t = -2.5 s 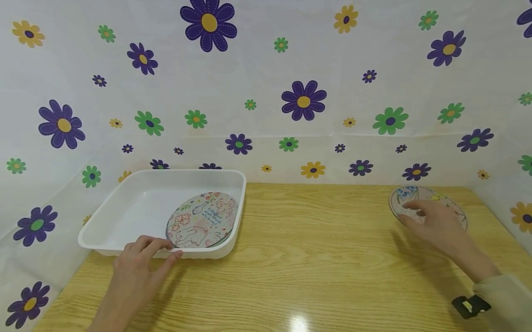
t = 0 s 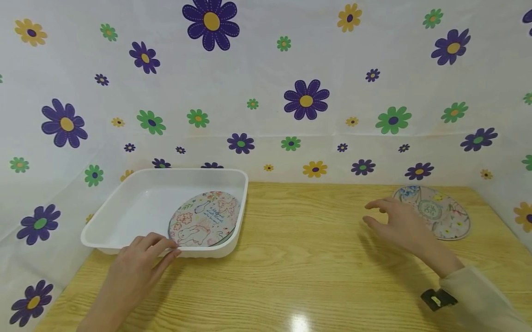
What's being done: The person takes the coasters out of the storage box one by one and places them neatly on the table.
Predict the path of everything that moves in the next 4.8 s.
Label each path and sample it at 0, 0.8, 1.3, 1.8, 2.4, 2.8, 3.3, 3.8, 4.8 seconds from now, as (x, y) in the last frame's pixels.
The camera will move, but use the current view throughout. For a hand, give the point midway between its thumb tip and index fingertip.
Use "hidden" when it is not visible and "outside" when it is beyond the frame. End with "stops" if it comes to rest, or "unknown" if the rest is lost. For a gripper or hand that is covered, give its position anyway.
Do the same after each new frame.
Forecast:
right hand: (351, 210) (350, 212) (344, 211) (337, 211) (336, 213) (332, 213) (324, 212) (313, 210) (291, 213)

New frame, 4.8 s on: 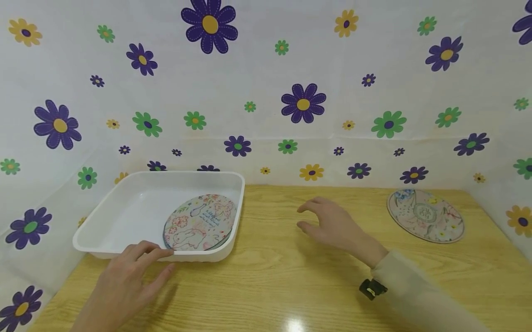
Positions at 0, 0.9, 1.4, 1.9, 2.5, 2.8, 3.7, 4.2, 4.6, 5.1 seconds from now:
right hand: (288, 215) (265, 219) (249, 222) (231, 216) (211, 211) (208, 210) (206, 205) stops

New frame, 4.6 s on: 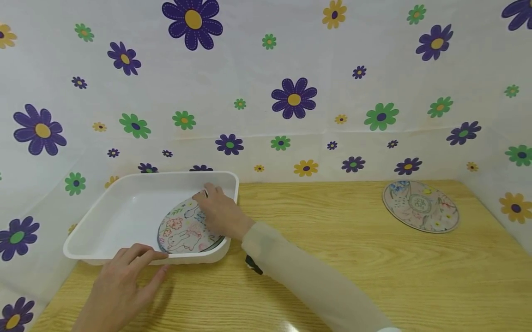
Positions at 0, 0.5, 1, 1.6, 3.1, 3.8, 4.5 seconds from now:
round pale coaster with colorful doodles: (193, 224) (193, 223) (191, 224) (186, 221) (200, 218) (204, 215) (211, 211)
right hand: (198, 203) (201, 204) (196, 201) (191, 192) (217, 195) (224, 194) (231, 191)

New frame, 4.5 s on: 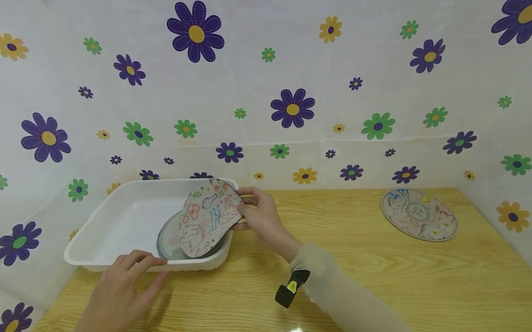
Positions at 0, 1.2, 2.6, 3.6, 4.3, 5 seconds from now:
round pale coaster with colorful doodles: (210, 217) (224, 211) (244, 207) (258, 205) (264, 202) (278, 201)
right hand: (231, 197) (245, 194) (265, 193) (280, 193) (287, 192) (299, 192)

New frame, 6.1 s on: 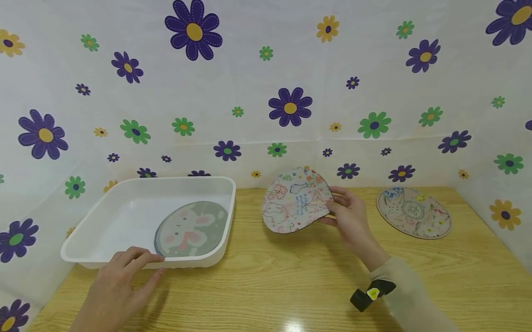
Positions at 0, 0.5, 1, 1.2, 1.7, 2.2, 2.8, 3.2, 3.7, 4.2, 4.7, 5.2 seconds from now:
round pale coaster with colorful doodles: (297, 199) (307, 201) (318, 202) (322, 202) (331, 202) (336, 201) (340, 207) (341, 211) stops
right hand: (316, 192) (326, 194) (336, 195) (339, 195) (346, 196) (352, 197) (356, 198) (358, 199) (360, 203) (364, 204) (357, 207) (337, 229)

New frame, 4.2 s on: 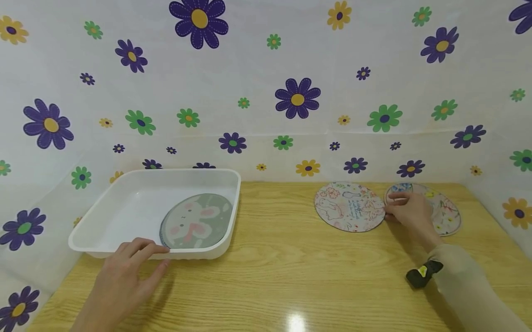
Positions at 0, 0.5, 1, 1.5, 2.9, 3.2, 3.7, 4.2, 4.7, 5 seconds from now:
right hand: (370, 199) (363, 203) (342, 224) (345, 229) (345, 227) (343, 229) (337, 227) (328, 227) (317, 225) (312, 223)

